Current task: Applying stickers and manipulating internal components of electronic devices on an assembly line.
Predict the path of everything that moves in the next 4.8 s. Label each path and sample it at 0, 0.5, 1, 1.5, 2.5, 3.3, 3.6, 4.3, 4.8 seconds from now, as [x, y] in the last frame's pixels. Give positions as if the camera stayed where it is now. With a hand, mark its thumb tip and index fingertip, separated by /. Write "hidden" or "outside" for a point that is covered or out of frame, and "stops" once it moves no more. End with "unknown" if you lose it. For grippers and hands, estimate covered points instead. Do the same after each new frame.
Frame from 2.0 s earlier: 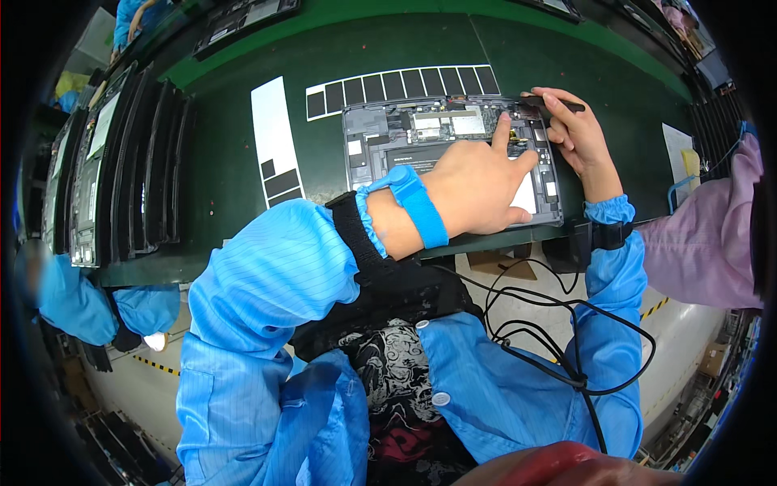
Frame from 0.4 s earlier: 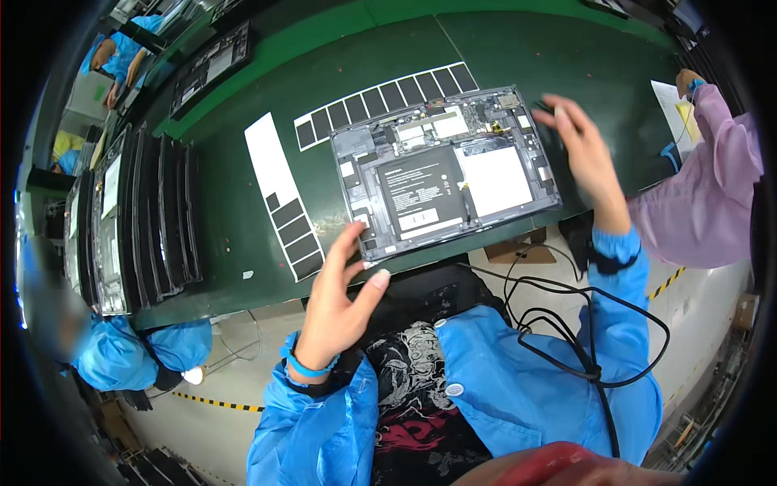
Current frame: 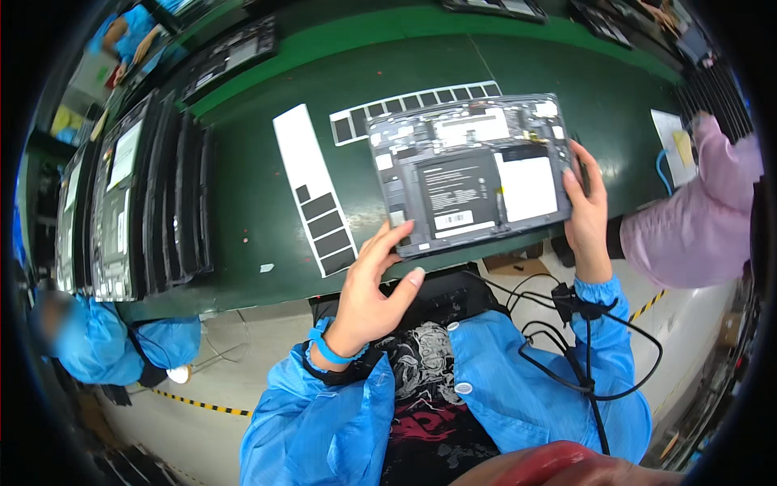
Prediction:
open laptop chassis with battery: [471, 174] [326, 13] [406, 25] stops
open laptop chassis with battery: hidden [243, 55] [243, 55] [228, 58] [465, 188] [456, 199] stops
black tweezers: hidden hidden hidden hidden [569, 178] [414, 77] [401, 84] [396, 88] [477, 67]
left hand: [414, 274]/[406, 223] [348, 259]/[324, 218] [353, 264]/[328, 222] [353, 267]/[330, 227] [320, 251]/[314, 220] [374, 144]/[369, 121] [379, 149]/[370, 121] [377, 148]/[371, 122] [357, 134]/[361, 121]
right hand: [565, 171]/[567, 145] outside [282, 14]/[290, 14] [257, 42]/[271, 25] [554, 169]/[553, 147] [398, 67]/[397, 81] [383, 80]/[388, 87] [378, 88]/[381, 89] [467, 62]/[461, 66]

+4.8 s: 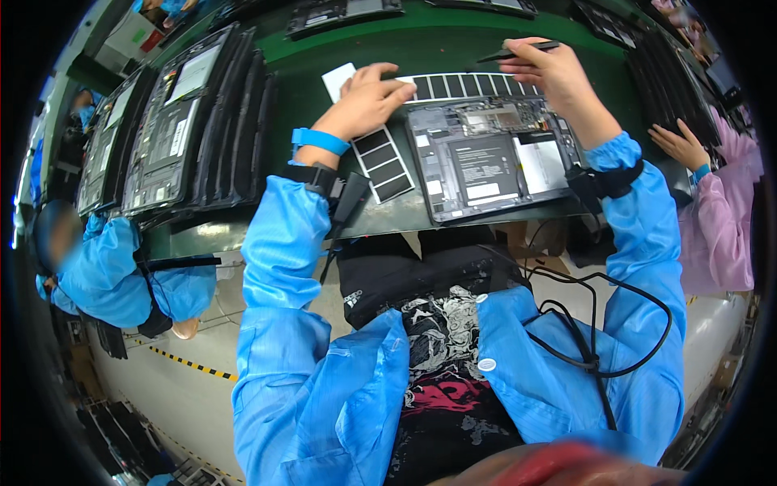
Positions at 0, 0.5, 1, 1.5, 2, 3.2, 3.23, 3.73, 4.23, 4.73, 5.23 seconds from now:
black tweezers: [520, 51] [541, 96] [542, 97] [539, 100] [537, 103] [412, 123] [411, 124] [404, 128] [404, 125] [509, 102] [509, 109]
small black sticker: hidden hidden hidden hidden hidden [386, 149] [386, 149] [379, 148] [374, 143] [462, 112] [464, 121]
left hand: [410, 95]/[412, 87] [494, 111]/[477, 111] [495, 106]/[477, 116] [495, 104]/[475, 114] [492, 107]/[467, 114] [392, 184]/[365, 150] [392, 184]/[365, 150] [393, 185]/[364, 152] [392, 183]/[364, 150] [455, 183]/[458, 148] [459, 203]/[472, 162]
right hand: [511, 45]/[506, 49] [540, 85]/[529, 86] [539, 90]/[528, 92] [531, 94]/[524, 94] [530, 96]/[523, 95] [400, 126]/[404, 123] [400, 126]/[403, 123] [394, 127]/[397, 121] [393, 128]/[388, 119] [507, 93]/[496, 92] [504, 103]/[494, 102]

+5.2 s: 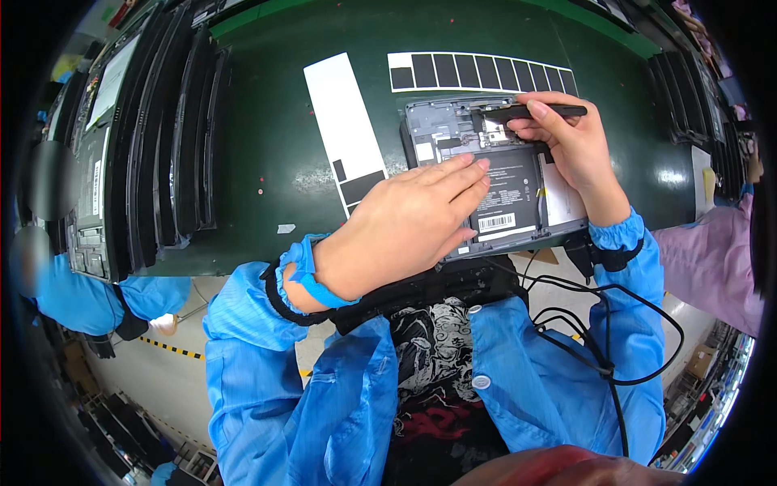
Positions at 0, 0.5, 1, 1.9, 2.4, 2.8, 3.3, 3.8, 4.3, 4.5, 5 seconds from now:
open laptop chassis with battery: [495, 174] [495, 174] [495, 174] [495, 174] [495, 174] [495, 174] [495, 174] [495, 174] [495, 174] [495, 174] [515, 163]
black tweezers: [537, 112] [533, 111] [442, 128] [509, 103] [600, 104] [601, 104] [600, 112] [598, 111] [599, 98] hidden hidden
small black sticker: [340, 170] [340, 170] [340, 170] [502, 117] [564, 104] [570, 105] [565, 121] [561, 118] hidden hidden hidden
left hand: [464, 230]/[485, 182] [494, 218]/[496, 146] [371, 182]/[332, 135] [368, 181]/[335, 132] [563, 204]/[568, 139] [566, 204]/[572, 147] [561, 218]/[573, 176] [561, 219]/[573, 179] [570, 209]/[575, 148] [584, 207]/[580, 135] [456, 251]/[418, 185]
right hand: [533, 104]/[517, 97] [533, 102]/[518, 94] [425, 127]/[423, 116] [489, 98]/[477, 88] [604, 99]/[587, 90] [609, 100]/[590, 92] [598, 105]/[583, 101] [597, 102]/[583, 100] [602, 95]/[588, 87] [616, 92]/[600, 82] [601, 169]/[598, 147]

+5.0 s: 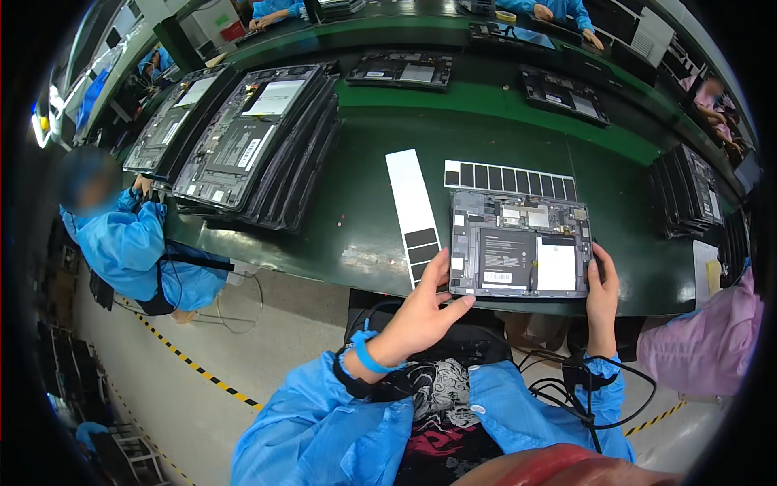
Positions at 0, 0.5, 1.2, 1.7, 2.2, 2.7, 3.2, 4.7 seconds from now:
open laptop chassis with battery: [520, 244] [456, 138] [490, 63] [501, 75] stops
open laptop chassis with battery: [398, 69] [398, 69] [398, 69] [378, 69] [382, 72] [373, 59] [509, 136] [506, 251]
black tweezers: hidden hidden hidden hidden [566, 194] [558, 192] hidden [510, 147]
left hand: [468, 296]/[451, 250] [401, 152]/[403, 141] [448, 62]/[445, 54] [418, 68]/[401, 65] [398, 93]/[396, 85] [404, 63]/[388, 57] [550, 169]/[538, 154] [462, 197]/[458, 175]
right hand: [593, 260]/[593, 244] [553, 117]/[540, 117] [544, 103]/[545, 88] [561, 105]/[565, 99] [556, 214]/[555, 185] [550, 208]/[548, 187] [592, 179]/[566, 167] [507, 135]/[500, 147]

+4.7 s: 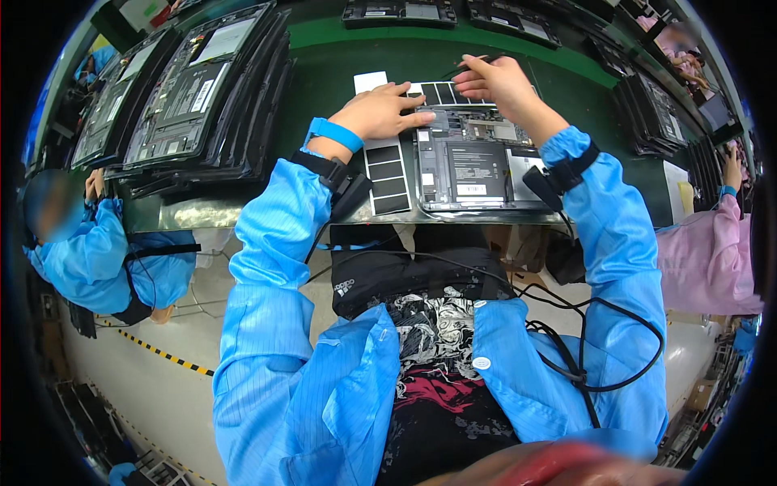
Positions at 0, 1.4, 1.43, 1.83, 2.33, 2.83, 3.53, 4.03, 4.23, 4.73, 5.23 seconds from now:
black tweezers: [471, 66] [449, 81] [449, 81] [449, 79] [537, 95] [537, 115] [535, 119] [533, 121] [533, 120] [550, 111] [549, 107]
left hand: [428, 118]/[419, 100] [423, 124]/[418, 104] [423, 124]/[418, 104] [422, 123]/[418, 104] [425, 99]/[412, 89] [492, 116]/[475, 127] [494, 121]/[476, 127] [490, 122]/[473, 128] [492, 123]/[474, 128] [493, 125]/[469, 129] [461, 120]/[437, 126]
right hand: [467, 53]/[460, 67] [442, 79]/[439, 80] [441, 78]/[439, 80] [440, 75]/[435, 76] [536, 87]/[528, 88] [536, 109]/[528, 107] [531, 114]/[524, 112] [527, 116]/[521, 115] [526, 118]/[521, 116] [544, 105]/[535, 101] [545, 104]/[535, 100]

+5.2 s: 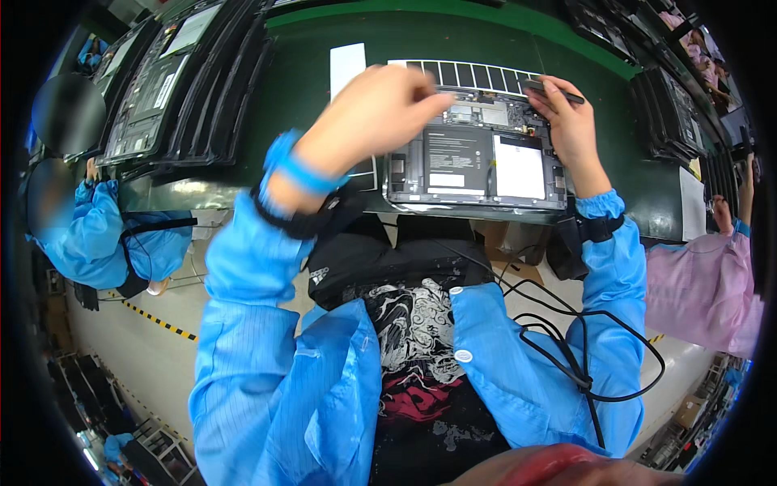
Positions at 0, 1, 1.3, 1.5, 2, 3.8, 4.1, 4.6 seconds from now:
black tweezers: [555, 91] [402, 120] [399, 119] [400, 119] [397, 122] [501, 98] [500, 98] [506, 94]
left hand: [445, 99]/[420, 104] [363, 166]/[352, 136] [364, 166]/[352, 136] [363, 166]/[351, 136] [362, 166]/[352, 135] [430, 188]/[446, 148] [451, 176]/[456, 130] [447, 166]/[445, 120]
right hand: [550, 87]/[540, 82] [389, 119]/[396, 115] [389, 116]/[393, 115] [388, 114]/[394, 116] [385, 120]/[390, 115] [500, 91]/[493, 91] [499, 89]/[490, 89] [495, 86]/[485, 85]

